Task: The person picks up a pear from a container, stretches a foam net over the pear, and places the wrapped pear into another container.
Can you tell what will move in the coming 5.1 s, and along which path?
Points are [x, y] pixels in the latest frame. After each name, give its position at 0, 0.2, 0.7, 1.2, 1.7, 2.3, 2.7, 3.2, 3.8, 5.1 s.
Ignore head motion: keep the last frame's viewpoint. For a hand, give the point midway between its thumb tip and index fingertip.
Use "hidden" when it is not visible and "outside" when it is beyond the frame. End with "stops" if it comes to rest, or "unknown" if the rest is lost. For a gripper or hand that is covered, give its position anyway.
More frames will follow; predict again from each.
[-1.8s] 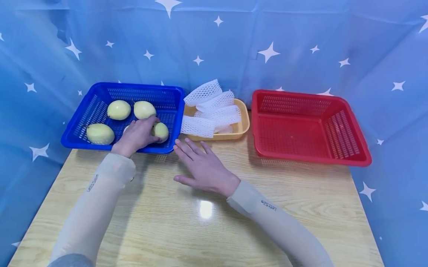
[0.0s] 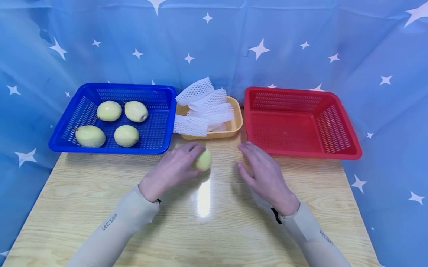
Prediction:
pale yellow-green pear: [201, 159] [206, 165] [211, 168] [209, 168] [213, 169] stops
white foam net sleeve: [191, 125] [191, 125] [191, 125] [191, 125] [191, 125] [191, 125] [198, 127] [203, 124] [209, 149] [219, 166]
left hand: [208, 161] [213, 167] [216, 169] [209, 170] [213, 165] [200, 133] [198, 130] [194, 126] [204, 138] [221, 140]
right hand: [243, 155] [242, 162] [238, 167] [222, 168] [227, 168] [239, 164] [243, 165] [245, 160] [248, 143] [235, 142]

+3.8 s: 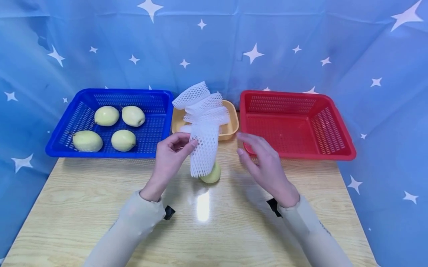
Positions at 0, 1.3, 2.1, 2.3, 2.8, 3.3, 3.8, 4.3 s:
white foam net sleeve: [204, 151] [213, 167] [216, 163] [214, 157] [209, 159] [208, 165] [209, 168] [211, 166]
left hand: [200, 140] [217, 142] [207, 147] [206, 148] [202, 149] [203, 158] stops
right hand: [242, 145] [230, 144] [232, 147] [234, 145] [224, 152] [224, 157] [226, 160] [228, 162]

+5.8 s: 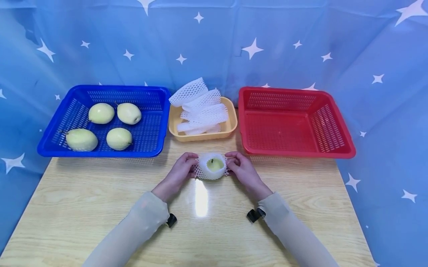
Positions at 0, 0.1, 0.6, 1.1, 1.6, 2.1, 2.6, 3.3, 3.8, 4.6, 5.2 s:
pale yellow-green pear: [214, 167] [214, 167] [214, 167] [214, 167] [214, 167] [218, 167] [218, 165] [218, 167] [219, 162] [218, 157] [217, 156]
white foam net sleeve: [213, 167] [213, 167] [213, 166] [212, 166] [212, 166] [213, 166] [213, 165] [213, 165] [213, 161] [211, 155] [210, 154]
left hand: [203, 160] [203, 159] [203, 159] [203, 160] [204, 162] [212, 163] [216, 165] [215, 166] [215, 160] [213, 153] [213, 151]
right hand: [231, 160] [231, 160] [231, 161] [231, 162] [231, 163] [227, 163] [223, 166] [223, 168] [226, 161] [228, 166] [233, 160]

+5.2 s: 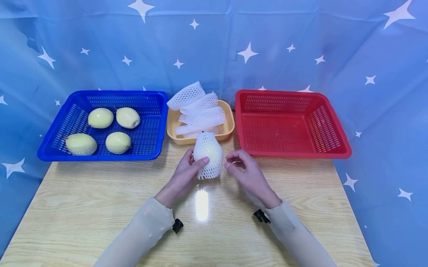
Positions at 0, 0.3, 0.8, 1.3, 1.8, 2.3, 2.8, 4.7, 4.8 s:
pale yellow-green pear: [208, 155] [211, 156] [215, 152] [224, 150] [250, 141] [289, 123] [307, 108] hidden hidden
white foam net sleeve: [208, 156] [211, 156] [215, 153] [224, 151] [250, 142] [289, 124] [307, 108] hidden hidden
left hand: [211, 153] [213, 152] [204, 145] [210, 145] [232, 150] [258, 164] unknown
right hand: [230, 161] [230, 150] [227, 148] [231, 146] [259, 137] [297, 119] [314, 104] unknown

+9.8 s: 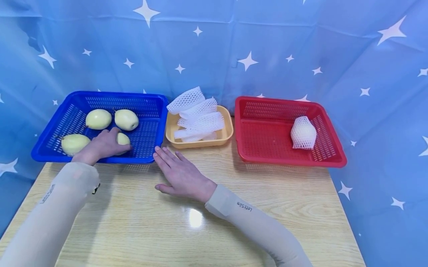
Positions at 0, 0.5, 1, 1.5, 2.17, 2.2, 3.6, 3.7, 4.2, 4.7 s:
pale yellow-green pear: [120, 142] [118, 130] [139, 131] [170, 142] [196, 164] [197, 165] [204, 167] stops
left hand: [129, 139] [128, 126] [148, 126] [178, 137] [204, 156] [204, 156] [203, 163] [203, 164] [202, 161] [203, 143]

